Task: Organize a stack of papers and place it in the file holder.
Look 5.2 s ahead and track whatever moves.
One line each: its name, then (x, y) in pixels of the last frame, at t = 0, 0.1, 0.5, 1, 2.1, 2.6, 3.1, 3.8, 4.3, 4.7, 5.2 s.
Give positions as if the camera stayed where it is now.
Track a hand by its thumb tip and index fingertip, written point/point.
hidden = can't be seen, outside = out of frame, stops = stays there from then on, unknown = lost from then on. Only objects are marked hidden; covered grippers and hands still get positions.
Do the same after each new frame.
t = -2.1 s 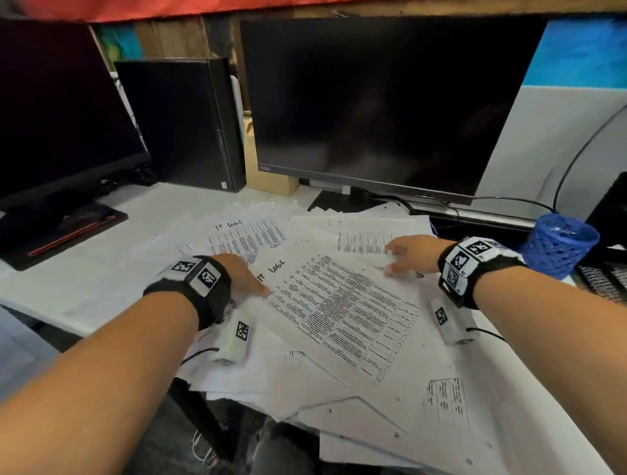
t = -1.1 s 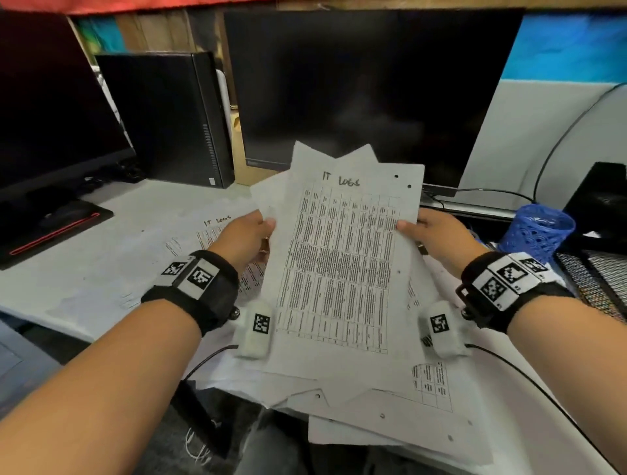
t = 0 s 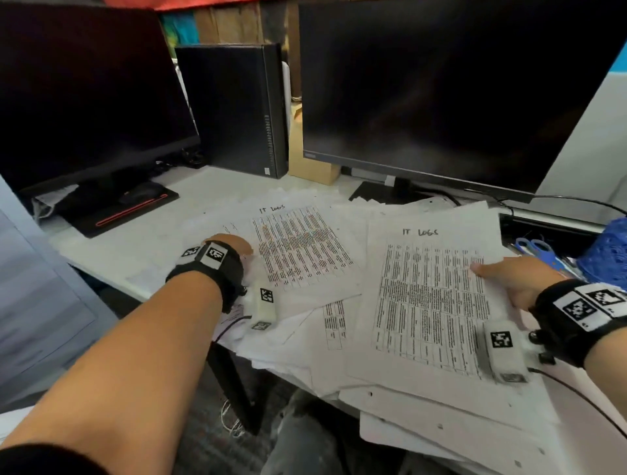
paper stack headed IT LOGS: (431, 299) (425, 303) (423, 303) (391, 257) (423, 296) (425, 296) (427, 284) (409, 204) (455, 145) (449, 180) (459, 185)
right hand: (460, 269)/(480, 275) (452, 281)/(473, 281) (456, 281)/(466, 286) (447, 247)/(435, 236) (458, 284)/(458, 276) (469, 284)/(460, 277) (464, 276)/(461, 266) (467, 212)/(463, 196) (534, 157)/(541, 137) (535, 140)/(534, 126) (622, 18)/(604, 28)

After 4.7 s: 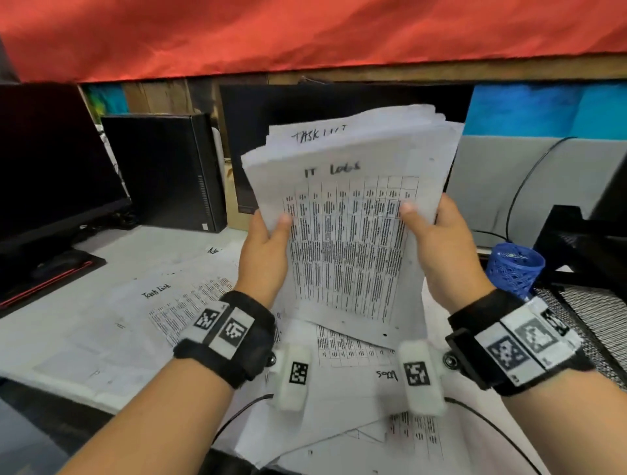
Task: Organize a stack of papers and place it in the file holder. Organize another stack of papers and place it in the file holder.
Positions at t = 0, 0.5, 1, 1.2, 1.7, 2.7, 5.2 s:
paper stack headed IT LOGS: (351, 233) (356, 238) (353, 241) (344, 236) (360, 243) hidden outside
left hand: (286, 210)/(277, 194) (304, 223)/(299, 203) (301, 232)/(298, 213) (289, 226)/(283, 210) (307, 247)/(301, 231) unknown
right hand: (406, 199)/(406, 187) (435, 119)/(428, 124) (421, 162)/(441, 109) (415, 222)/(417, 204) (419, 273)/(412, 255) unknown

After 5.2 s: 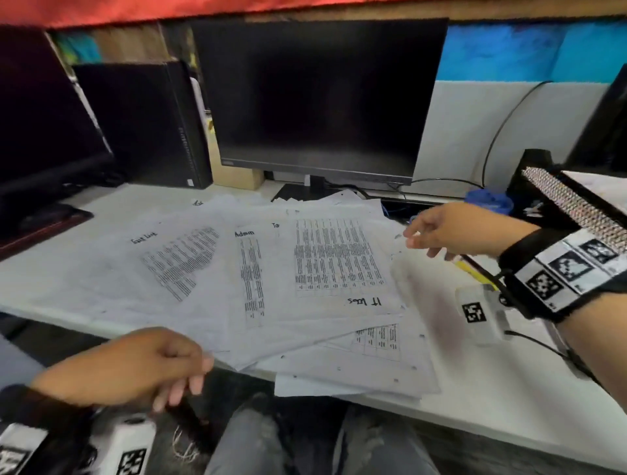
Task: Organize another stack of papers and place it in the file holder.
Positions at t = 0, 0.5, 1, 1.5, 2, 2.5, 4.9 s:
paper stack with upside-down IT Logs label: (328, 269) (311, 269) (306, 269) (252, 260) (251, 261) (273, 272) (355, 216)
left hand: (223, 370)/(195, 397) (235, 266)/(232, 270) (263, 257)/(251, 258) (207, 226)/(199, 227) (202, 235)/(189, 228) (227, 247)/(219, 251) (223, 232)/(212, 226)
right hand: (404, 242)/(406, 240) (360, 268)/(378, 269) (351, 239)/(366, 257) (355, 221)/(359, 216) (368, 233)/(376, 238) (375, 239)/(374, 244) (380, 210)/(385, 208)

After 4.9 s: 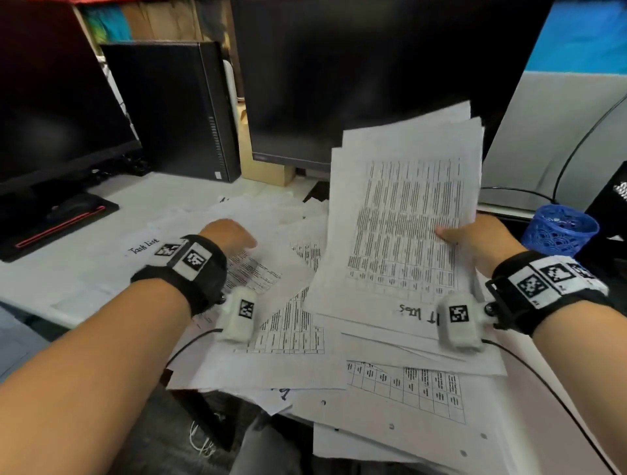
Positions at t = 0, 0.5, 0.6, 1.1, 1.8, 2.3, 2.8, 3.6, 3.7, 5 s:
paper stack with upside-down IT Logs label: (404, 230) (394, 269) (393, 274) (392, 273) (455, 172) (355, 182) (371, 121) (361, 175) (362, 180) (375, 178)
left hand: (255, 241)/(242, 232) (251, 302)/(230, 265) (253, 305)/(245, 269) (236, 268)/(222, 272) (189, 228)/(178, 224) (270, 181)/(273, 177) (274, 129)/(260, 106) (302, 175)/(292, 158) (301, 173)/(295, 154) (304, 193)/(306, 183)
right hand: (437, 227)/(442, 224) (428, 271)/(435, 267) (428, 278)/(434, 274) (425, 279)/(431, 277) (500, 175)/(506, 165) (408, 199)/(398, 179) (428, 155)/(444, 116) (464, 41)/(456, 18) (438, 61)/(434, 36) (435, 207)/(436, 192)

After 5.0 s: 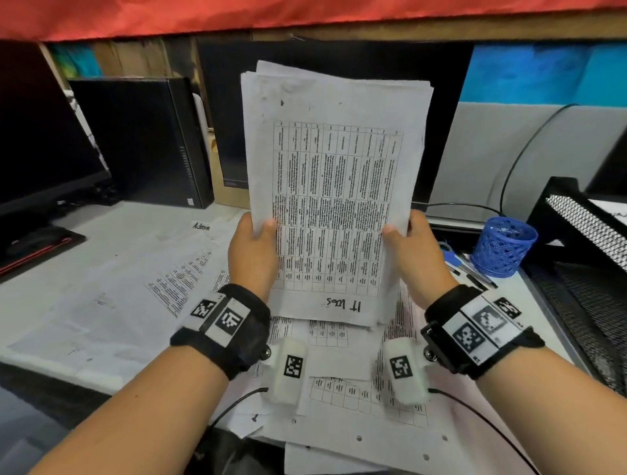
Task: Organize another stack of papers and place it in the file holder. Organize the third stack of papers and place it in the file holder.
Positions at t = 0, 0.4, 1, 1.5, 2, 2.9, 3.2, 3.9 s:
paper stack with upside-down IT Logs label: (333, 201) (387, 191) hidden hidden outside outside outside hidden
paper stack with HR and Admin sheets: hidden hidden (280, 303) (280, 303) (280, 303) (280, 303) (280, 303) (299, 302)
left hand: (268, 217)/(270, 208) (337, 208)/(330, 192) unknown
right hand: (389, 225)/(390, 211) (473, 244)/(455, 235) unknown

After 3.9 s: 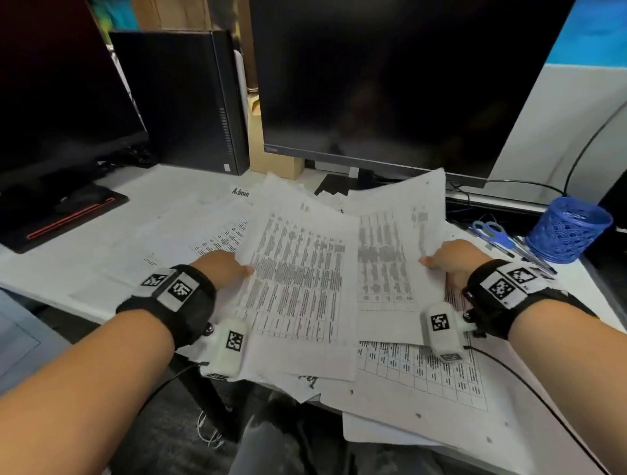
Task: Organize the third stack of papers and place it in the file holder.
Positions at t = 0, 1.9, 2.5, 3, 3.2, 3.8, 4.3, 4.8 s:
paper stack with HR and Admin sheets: (338, 274) (406, 306) (418, 290) (450, 210) (377, 265) (324, 292) (387, 256) (343, 274)
left hand: (254, 265)/(239, 276) (235, 254)/(217, 257) (216, 262)/(185, 238) (186, 236)/(182, 230) (209, 244)/(199, 235) (255, 262)/(247, 259) (233, 253)/(237, 251) (275, 261)/(269, 252)
right hand: (420, 260)/(424, 260) (438, 295)/(448, 287) (443, 263)/(463, 265) (506, 197)/(508, 203) (421, 254)/(421, 254) (362, 257)/(384, 251) (437, 231)/(442, 230) (397, 257)/(390, 248)

